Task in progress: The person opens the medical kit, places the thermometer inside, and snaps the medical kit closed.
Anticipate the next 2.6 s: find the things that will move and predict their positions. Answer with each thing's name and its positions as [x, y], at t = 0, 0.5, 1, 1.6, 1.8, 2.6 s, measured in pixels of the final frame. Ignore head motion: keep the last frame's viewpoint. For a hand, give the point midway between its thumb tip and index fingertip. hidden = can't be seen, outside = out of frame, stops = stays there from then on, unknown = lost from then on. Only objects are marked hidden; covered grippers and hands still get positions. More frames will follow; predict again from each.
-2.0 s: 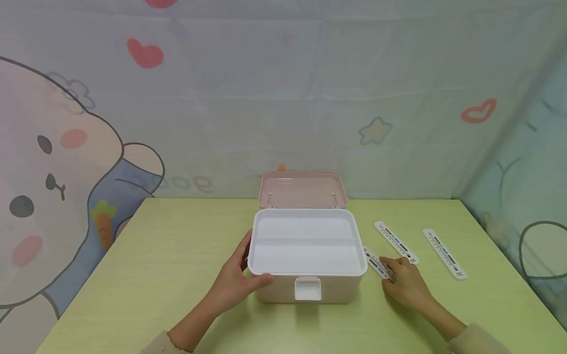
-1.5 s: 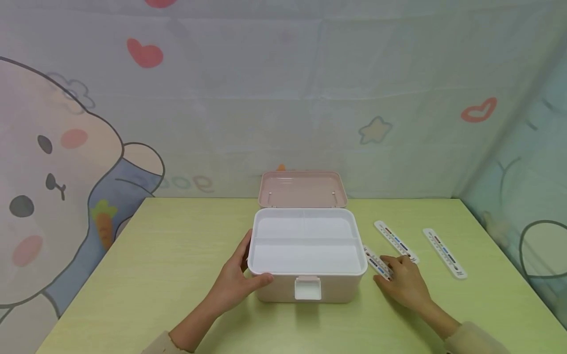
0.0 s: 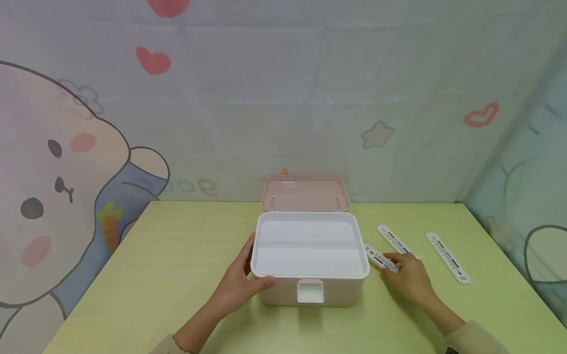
white thermometer: [384, 262] [388, 248] [392, 235] [385, 223] [380, 222] [350, 230]
right hand: [375, 257] [380, 246] [383, 233] [378, 222] [373, 221] [344, 231]

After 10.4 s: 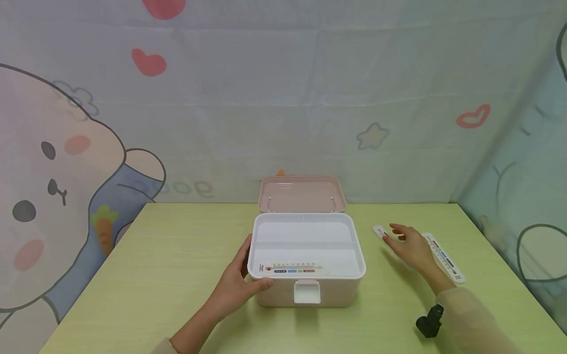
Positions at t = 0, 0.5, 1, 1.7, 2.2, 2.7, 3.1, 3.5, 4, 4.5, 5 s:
white thermometer: [391, 242] [395, 245] [395, 245] [395, 246] [395, 242] [396, 232] [392, 225] [388, 221] [379, 215] [367, 215] [354, 217]
right hand: [379, 227] [381, 234] [382, 239] [383, 241] [385, 237] [386, 230] [383, 224] [380, 221] [372, 216] [361, 215] [350, 217]

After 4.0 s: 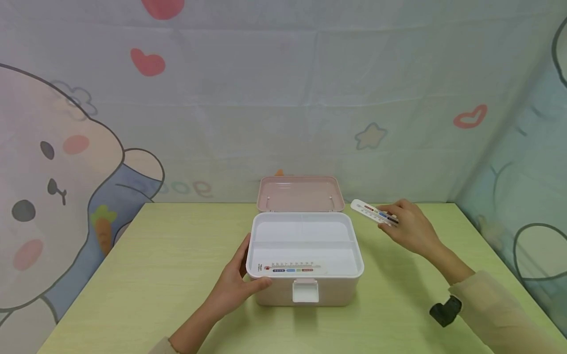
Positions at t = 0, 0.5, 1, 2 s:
white thermometer: [377, 214] [365, 214] [352, 216] [328, 230]
right hand: [370, 215] [359, 214] [349, 216] [324, 228]

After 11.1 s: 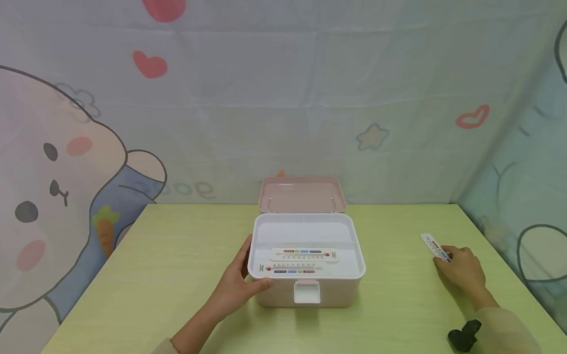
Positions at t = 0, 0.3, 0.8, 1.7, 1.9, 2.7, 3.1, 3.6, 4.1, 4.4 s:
white thermometer: [443, 256] [442, 250] [442, 243] [431, 231] [429, 227] [413, 220] [401, 216] [388, 217] [375, 220] [364, 225]
right hand: [427, 248] [428, 244] [428, 239] [418, 228] [417, 225] [403, 219] [393, 216] [379, 217] [367, 220] [358, 225]

